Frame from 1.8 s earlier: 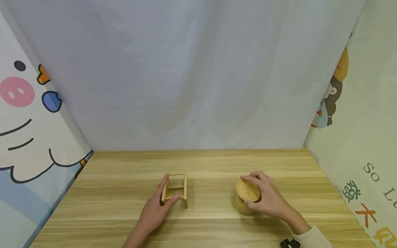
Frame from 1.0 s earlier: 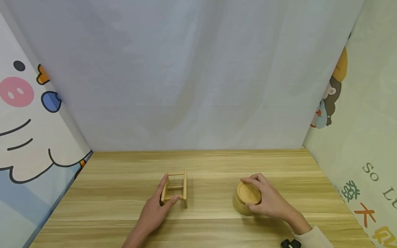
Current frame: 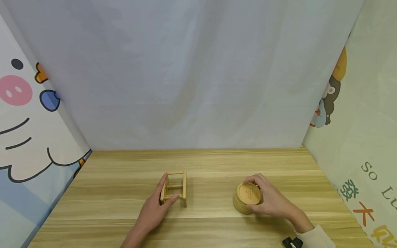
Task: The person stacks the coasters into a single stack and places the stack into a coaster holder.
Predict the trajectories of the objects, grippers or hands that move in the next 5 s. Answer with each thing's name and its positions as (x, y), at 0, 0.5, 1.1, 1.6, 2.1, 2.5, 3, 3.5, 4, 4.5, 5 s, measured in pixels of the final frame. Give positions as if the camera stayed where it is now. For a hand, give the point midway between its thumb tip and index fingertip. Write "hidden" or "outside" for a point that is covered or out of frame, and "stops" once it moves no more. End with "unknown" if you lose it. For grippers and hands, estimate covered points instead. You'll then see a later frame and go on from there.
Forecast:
left hand: (171, 179) (171, 179) (171, 179) (171, 179) (171, 179) (169, 176) (188, 185) (215, 204) (225, 201) (226, 193) (224, 188)
right hand: (239, 190) (241, 196) (242, 198) stops

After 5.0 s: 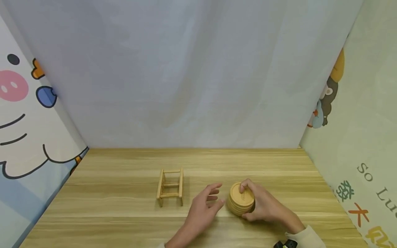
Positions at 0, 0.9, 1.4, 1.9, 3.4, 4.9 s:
stack of round wooden coasters: (241, 199) (237, 203) (234, 206) (232, 206) (229, 193) (233, 194)
left hand: (220, 188) (220, 192) (219, 194) (217, 192) (211, 184) (217, 186)
right hand: (237, 199) (233, 203) (230, 208) (229, 206) (224, 188) (226, 187)

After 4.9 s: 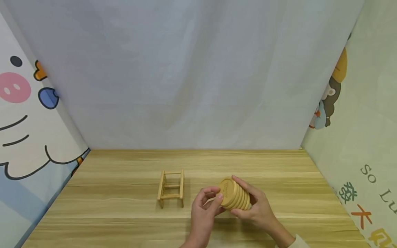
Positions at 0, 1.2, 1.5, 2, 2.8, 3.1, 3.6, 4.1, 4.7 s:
stack of round wooden coasters: (234, 195) (232, 195) (228, 194) (222, 191) (208, 184) (206, 181) (201, 178) (193, 175) (184, 173)
left hand: (218, 187) (218, 192) (215, 193) (208, 190) (196, 185) (194, 182) (189, 180) (182, 177) (173, 175)
right hand: (227, 188) (225, 189) (222, 188) (213, 185) (200, 179) (197, 177) (192, 174) (184, 171) (175, 169)

